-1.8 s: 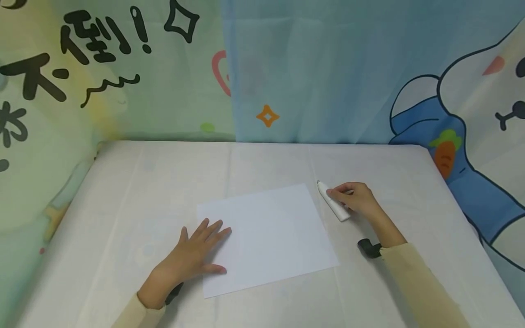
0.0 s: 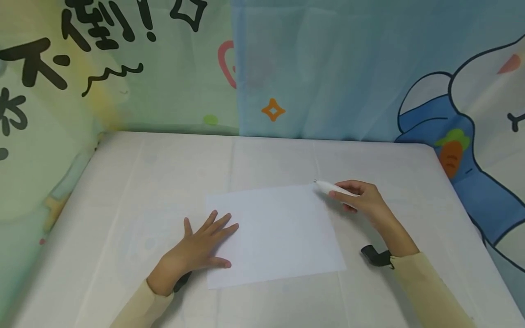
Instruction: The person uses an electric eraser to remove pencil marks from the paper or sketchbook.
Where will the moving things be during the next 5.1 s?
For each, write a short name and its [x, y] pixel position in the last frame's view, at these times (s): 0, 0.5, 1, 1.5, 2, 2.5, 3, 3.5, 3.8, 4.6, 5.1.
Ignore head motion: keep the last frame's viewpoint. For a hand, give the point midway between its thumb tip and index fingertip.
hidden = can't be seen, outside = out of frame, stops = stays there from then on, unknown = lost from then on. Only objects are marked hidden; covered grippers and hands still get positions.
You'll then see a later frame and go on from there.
white electric eraser: [336, 190] [320, 190] [296, 191] [292, 189] [292, 186] [294, 183] [298, 178] [296, 175] [292, 174] [287, 175] [285, 176]
right hand: [345, 189] [328, 187] [305, 187] [300, 186] [300, 183] [306, 177] [308, 176] [304, 174] [300, 174] [295, 176] [293, 177]

